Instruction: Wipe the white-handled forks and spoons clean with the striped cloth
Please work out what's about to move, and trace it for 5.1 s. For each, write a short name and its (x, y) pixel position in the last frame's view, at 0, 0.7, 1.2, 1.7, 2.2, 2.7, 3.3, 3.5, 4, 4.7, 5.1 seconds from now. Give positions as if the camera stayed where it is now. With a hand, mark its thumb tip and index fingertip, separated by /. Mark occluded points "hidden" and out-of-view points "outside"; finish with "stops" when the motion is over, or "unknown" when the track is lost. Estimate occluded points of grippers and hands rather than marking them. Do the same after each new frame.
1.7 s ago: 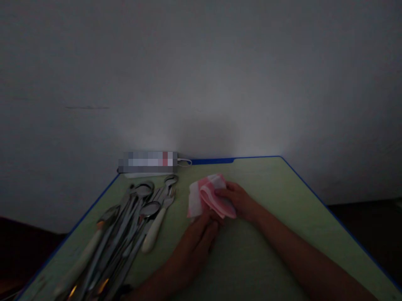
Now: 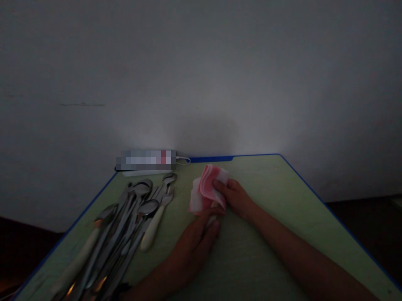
left hand: (217, 222)/(223, 212) (214, 219)/(213, 202) (217, 221)/(219, 206) (215, 218)/(214, 201) stops
right hand: (215, 185)/(209, 188) (217, 186)/(215, 184) (211, 190)/(210, 185) (222, 175)/(215, 178) (215, 187)/(213, 184) (219, 178)/(214, 182) (224, 173)/(213, 175) (226, 182)/(219, 169) (223, 182)/(219, 176) (227, 174)/(222, 178) (227, 175)/(223, 168)

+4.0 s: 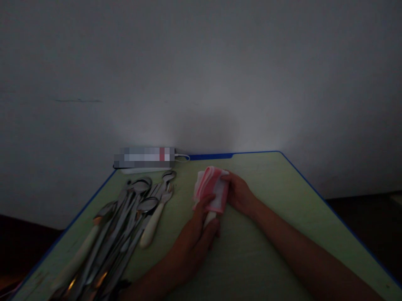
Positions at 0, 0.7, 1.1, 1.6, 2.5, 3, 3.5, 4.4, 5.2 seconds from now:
pink and white striped cloth: (212, 187) (214, 189) (214, 185) (209, 185) (209, 186) (219, 180) (212, 185) (219, 175) (217, 176)
white-handled fork: (212, 213) (212, 214) (212, 212) (211, 212) (214, 203) (216, 198) (213, 200) (221, 196) (221, 191)
left hand: (216, 218)/(214, 198) (216, 219)/(213, 197) (216, 217)/(212, 196) (216, 217)/(211, 195) (216, 219)/(225, 216) (217, 217)/(224, 220) (215, 217)/(223, 219) (217, 222)/(229, 221) (219, 215)/(221, 224)
right hand: (222, 179)/(218, 173) (226, 171)/(222, 175) (226, 172)/(223, 165) (217, 180)/(213, 178) (215, 184)/(209, 182) (232, 165)/(221, 172) (227, 172)/(216, 176) (229, 165)/(221, 171) (224, 170)/(218, 176)

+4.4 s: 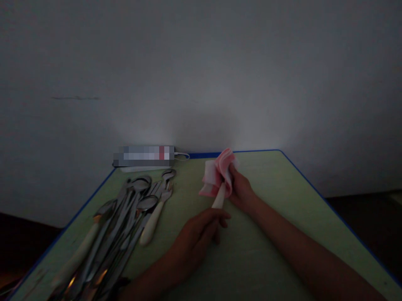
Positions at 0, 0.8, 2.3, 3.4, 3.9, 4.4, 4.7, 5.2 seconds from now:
pink and white striped cloth: (219, 173) (216, 174) (217, 175) (207, 182) (211, 181) (215, 175) (213, 175) (211, 181)
white-handled fork: (220, 194) (221, 190) (221, 187) (211, 179) (214, 187) (218, 196) (215, 196) (213, 202)
left hand: (217, 220)/(229, 219) (219, 213)/(221, 222) (217, 212)/(221, 219) (213, 208)/(216, 221) (214, 206)/(217, 227) (218, 212)/(217, 229) (214, 209)/(219, 221) (218, 211)/(217, 224)
right hand: (229, 164)/(221, 169) (224, 168)/(218, 174) (225, 167)/(218, 171) (209, 198)/(205, 188) (215, 189)/(211, 192) (223, 172)/(217, 174) (223, 169)/(218, 173) (218, 176)/(213, 181)

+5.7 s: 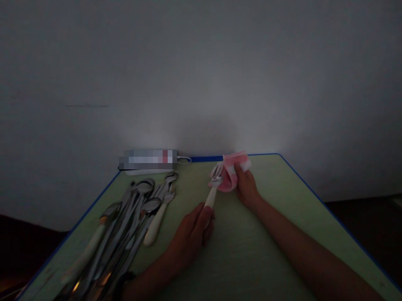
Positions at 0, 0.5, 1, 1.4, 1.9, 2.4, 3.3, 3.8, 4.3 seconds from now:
pink and white striped cloth: (231, 171) (207, 181) (211, 182) (211, 182) (211, 182) (211, 182) (205, 177) (216, 174) (218, 177)
white-handled fork: (213, 190) (209, 194) (253, 160) (274, 163) (286, 165) stops
white-handled fork: (160, 215) (160, 215) (160, 215) (160, 215) (160, 215) (160, 215) (156, 218) (191, 205) (201, 198)
left hand: (211, 208)/(214, 223) (212, 207)/(215, 209) (218, 222)/(221, 221) (218, 224)/(224, 221) (218, 224)/(225, 221) (216, 220)/(219, 216) (162, 212)/(155, 210) (193, 208)/(187, 210) (200, 205)/(200, 206)
right hand: (236, 165)/(228, 168) (219, 184)/(216, 190) (253, 161)/(250, 161) (274, 168)/(272, 160) (287, 173)/(282, 161) (279, 174)/(274, 159) (212, 186)/(209, 180) (221, 179)/(222, 180) (230, 176)/(227, 175)

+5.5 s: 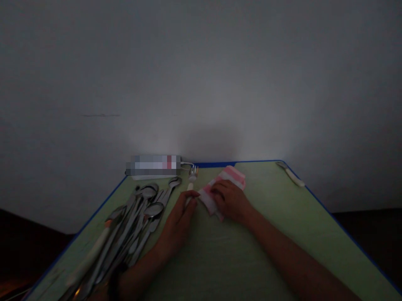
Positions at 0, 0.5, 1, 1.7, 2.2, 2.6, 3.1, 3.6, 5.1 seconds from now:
pink and white striped cloth: (221, 189) (220, 184) (221, 184) (217, 195) (218, 192) (217, 192) (218, 198) (217, 190) (215, 199)
white-handled fork: (190, 187) (192, 189) (195, 191) (183, 188) (183, 189) (185, 187) (186, 188) (186, 188) (205, 191)
left hand: (194, 200)/(198, 197) (195, 199)/(199, 197) (197, 201)/(201, 198) (189, 197)/(191, 190) (189, 197)/(190, 190) (190, 198)/(192, 191) (191, 199)/(193, 192) (190, 198)/(193, 192) (203, 208)/(208, 208)
right hand: (215, 195)/(210, 191) (214, 194)/(211, 193) (215, 192)/(214, 193) (219, 187)/(216, 188) (211, 213)/(208, 203) (212, 198)/(209, 194) (210, 219)/(208, 211) (217, 196)/(214, 193) (226, 186)/(232, 169)

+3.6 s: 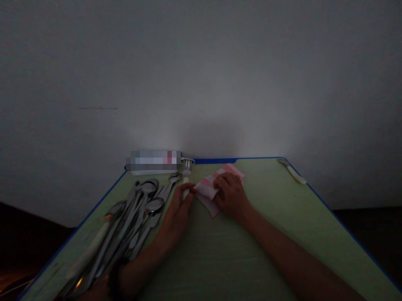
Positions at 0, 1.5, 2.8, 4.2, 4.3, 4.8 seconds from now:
pink and white striped cloth: (217, 186) (216, 194) (211, 188) (216, 183) (212, 182) (211, 191)
white-handled fork: (186, 183) (205, 187) hidden hidden hidden hidden
left hand: (191, 194)/(193, 187) (203, 204)/(208, 204) (212, 221)/(217, 224) (211, 217)/(219, 215) (210, 216)/(218, 214) (214, 226)/(220, 228)
right hand: (218, 192)/(215, 189) (227, 182)/(232, 165) (215, 188)/(212, 184) (225, 179)/(221, 175) (227, 175)/(219, 174) (222, 176)/(213, 183)

